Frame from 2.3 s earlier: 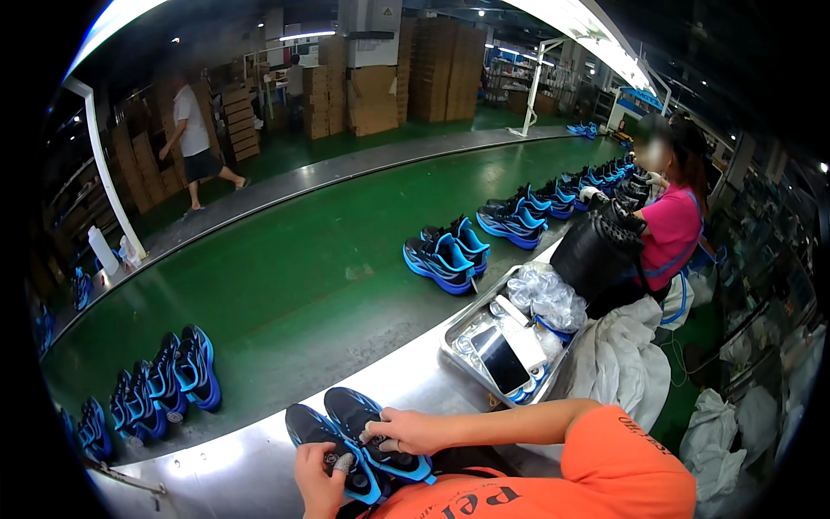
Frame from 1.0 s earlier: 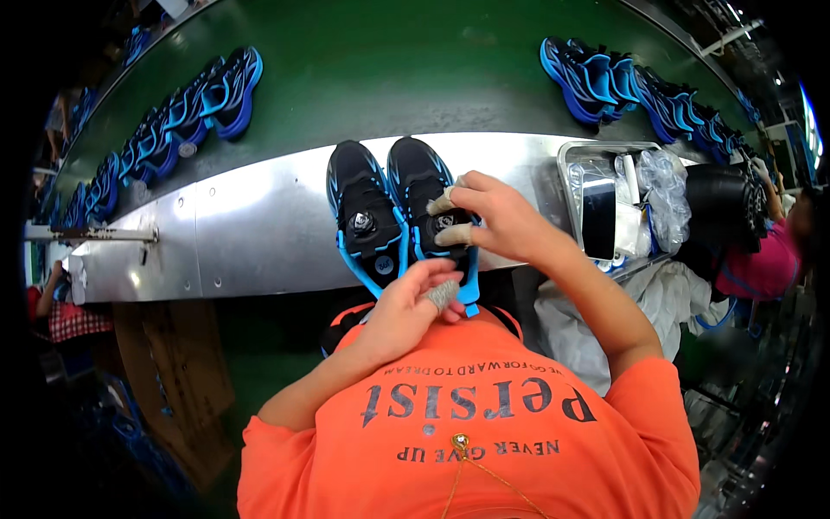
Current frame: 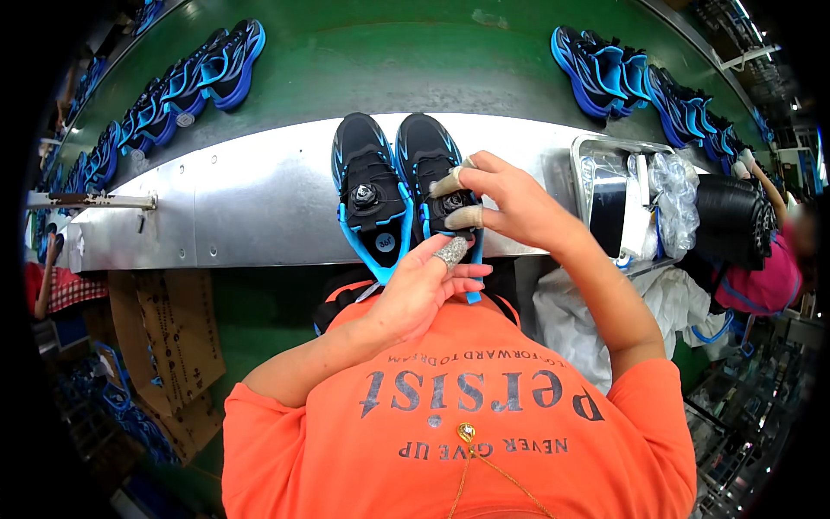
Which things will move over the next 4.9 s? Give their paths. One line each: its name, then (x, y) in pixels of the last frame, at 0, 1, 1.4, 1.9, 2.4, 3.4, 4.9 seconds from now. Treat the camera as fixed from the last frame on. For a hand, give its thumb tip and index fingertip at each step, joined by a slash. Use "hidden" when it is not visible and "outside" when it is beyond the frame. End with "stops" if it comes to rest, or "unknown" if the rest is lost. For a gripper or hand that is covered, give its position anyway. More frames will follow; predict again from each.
black and blue sneaker: (436, 192) (440, 188) (443, 186) (452, 197) (460, 196) (450, 194) (440, 188)
left hand: (453, 245)/(470, 238) (458, 251)/(470, 240) (460, 255)/(472, 244) (445, 210)/(443, 187) (445, 221)/(454, 194) (396, 194)/(392, 167) (386, 213)/(385, 181)
right hand: (454, 219)/(447, 192) (458, 217)/(451, 187) (451, 218)/(442, 194) (451, 244)/(449, 163) unknown

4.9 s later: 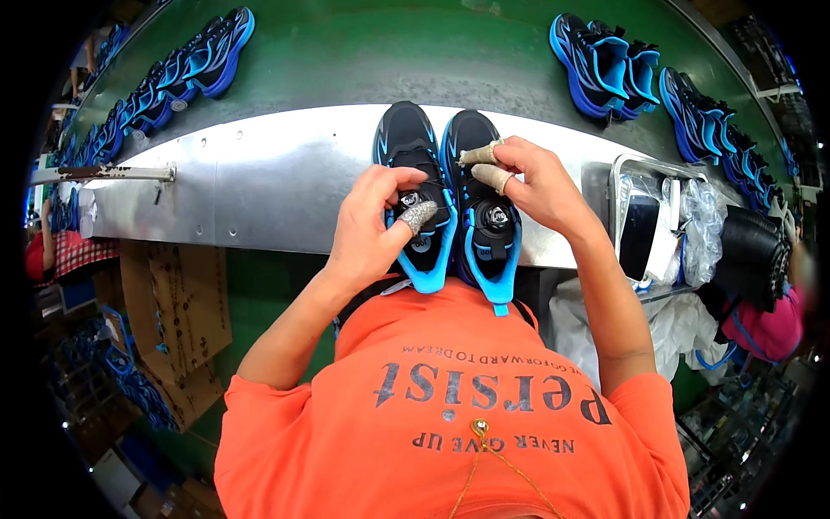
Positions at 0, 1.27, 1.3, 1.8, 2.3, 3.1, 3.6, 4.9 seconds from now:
black and blue sneaker: (415, 195) (415, 190) (416, 191) (426, 185) (420, 185) (429, 186) (318, 33) (319, 44)
black and blue sneaker: (482, 205) (496, 216) (496, 216) (496, 216) (496, 216) (498, 206) (384, 20) (375, 30)
black and blue sneaker: (587, 67) (587, 67) (587, 67) (587, 67) (587, 67) (587, 67) (587, 67) (467, 232)
black and blue sneaker: (633, 74) (633, 74) (633, 74) (633, 74) (633, 74) (633, 74) (610, 58) (541, 240)
left hand: (416, 218)/(417, 182) (423, 210)/(417, 184) (421, 210)/(417, 184) (410, 244)/(427, 238) (433, 231)/(446, 220) (497, 275)/(482, 256) (396, 36)/(392, 37) (446, 211)/(462, 180)
right hand: (480, 172)/(473, 161) (409, 124)/(406, 94) (409, 126)/(407, 94) (429, 125)/(424, 98) (436, 209)/(423, 186) (509, 157)/(503, 149) (568, 95)/(580, 60) (522, 222)/(521, 191)

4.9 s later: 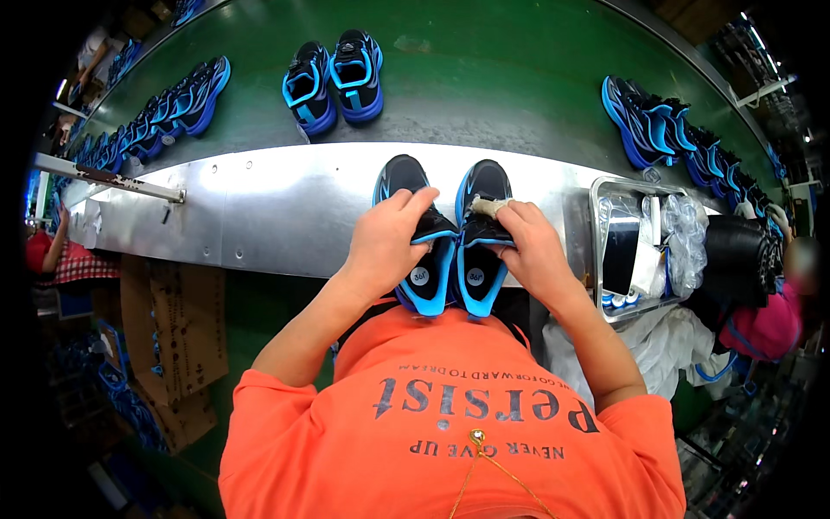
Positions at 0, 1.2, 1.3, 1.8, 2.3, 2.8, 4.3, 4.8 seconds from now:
black and blue sneaker: (415, 234) (424, 223) (425, 219) (435, 227) (428, 227) (430, 226) (420, 231) (443, 217)
black and blue sneaker: (482, 236) (515, 216) (522, 208) (562, 231) (552, 238) (558, 248) (564, 245) (547, 218)
left hand: (418, 234)/(431, 204) (431, 270)/(450, 242) (436, 276)/(447, 240) (438, 236)/(441, 223) (425, 242)/(439, 232) (441, 247)/(441, 229) (431, 242)/(433, 216) (457, 221)/(462, 204)
right hand: (491, 243)/(487, 212) (486, 271)/(483, 235) (472, 278)/(480, 237) (491, 260)/(478, 240) (491, 246)/(496, 234) (499, 249)/(495, 228) (497, 247)/(487, 229) (516, 242)/(509, 220)

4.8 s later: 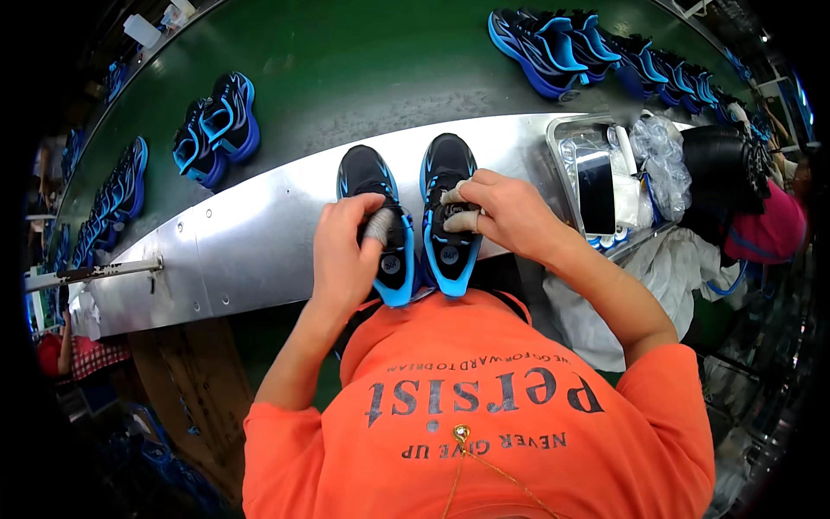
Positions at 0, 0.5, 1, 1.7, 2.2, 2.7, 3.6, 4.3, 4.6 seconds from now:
black and blue sneaker: (377, 222) (376, 218) (376, 218) (376, 218) (376, 218) (376, 218) (396, 215) (398, 208) (401, 208)
black and blue sneaker: (450, 211) (454, 210) (456, 207) (462, 210) (461, 210) (464, 206) stops
left hand: (382, 228)/(382, 208) (460, 250)/(470, 245) (463, 251)/(472, 243) (448, 217)/(442, 219) (450, 232)/(456, 205) (472, 282)/(478, 266) (397, 229)/(405, 200) (400, 242)/(418, 248) (400, 242)/(418, 236)
right hand: (459, 228)/(445, 205) (463, 229)/(445, 207) (460, 232)/(451, 208) (469, 234)/(463, 172) (457, 246)/(454, 184) (474, 225)/(462, 195) (491, 203)/(479, 184) (415, 220)/(392, 204) (412, 222)/(397, 203)

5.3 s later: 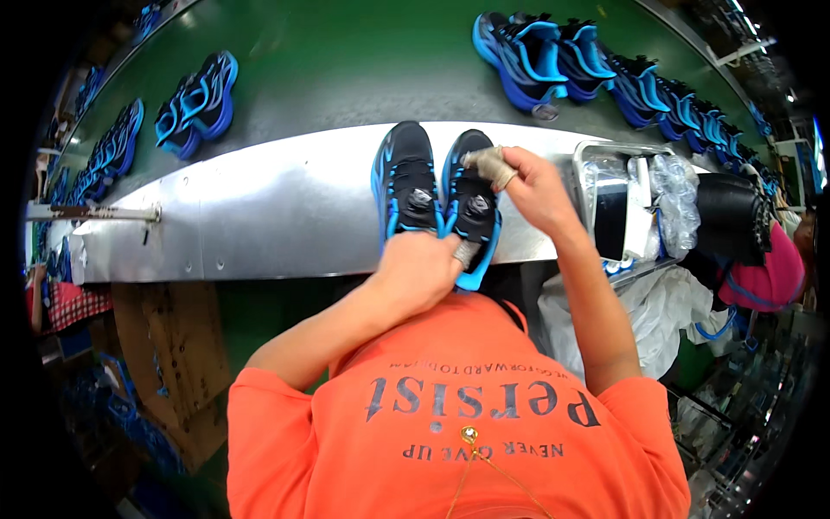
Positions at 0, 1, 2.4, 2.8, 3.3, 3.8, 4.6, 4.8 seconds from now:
black and blue sneaker: (409, 195) (255, 69) stops
black and blue sneaker: (472, 206) (313, 42) stops
black and blue sneaker: (517, 61) (517, 64) (427, 203) (429, 207) (434, 202) (439, 202) stops
black and blue sneaker: (577, 60) (571, 59) (504, 203) (504, 211) (506, 204) (510, 207) (522, 205) (523, 208)
left hand: (450, 256)/(446, 246) (411, 218)/(415, 210) (418, 231)/(399, 179) (427, 240)/(453, 210) (445, 240)/(459, 218) (444, 236)/(464, 211) (467, 214)/(462, 196) (461, 225)/(465, 211)
right hand: (483, 165)/(475, 158) (546, 100)/(553, 80) (499, 299)/(481, 256) (495, 235)/(486, 198) (511, 233)/(488, 204) (509, 232)/(491, 205) (510, 220)/(507, 202) (513, 227)/(506, 207)

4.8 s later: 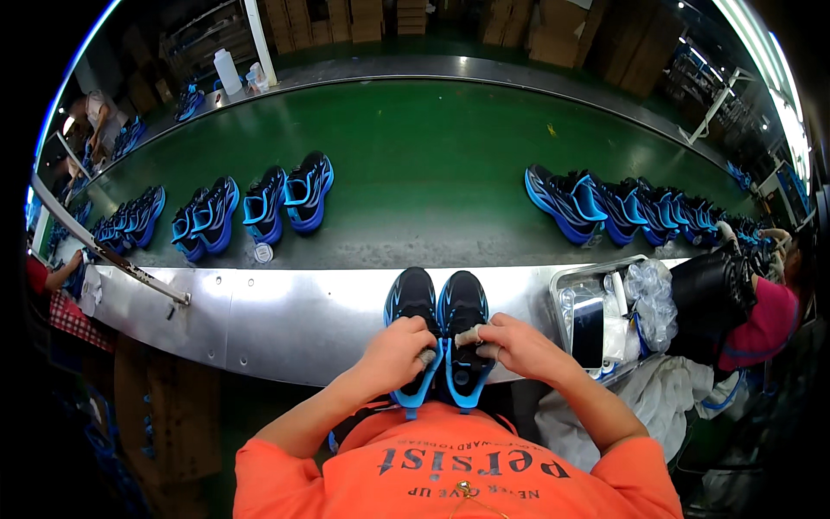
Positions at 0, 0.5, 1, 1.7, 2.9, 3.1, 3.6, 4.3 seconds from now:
black and blue sneaker: (414, 335) (416, 332) (423, 338) (432, 328) (432, 328) (439, 330) stops
black and blue sneaker: (464, 337) (468, 335) (474, 339) (478, 328) (482, 328) stops
left hand: (428, 354)/(431, 343) (432, 352)/(440, 332) (439, 354)/(447, 331) (480, 382)/(486, 376) (494, 374)/(502, 373) (446, 340)/(449, 324) (443, 348)/(452, 325) (425, 346)/(441, 331)
right hand: (473, 355)/(466, 339) (474, 349)/(469, 328) (480, 350)/(478, 332) (486, 353)/(479, 331) (483, 352)/(483, 331) (492, 343)/(491, 324) (500, 331)/(499, 320) (478, 325)/(472, 315)

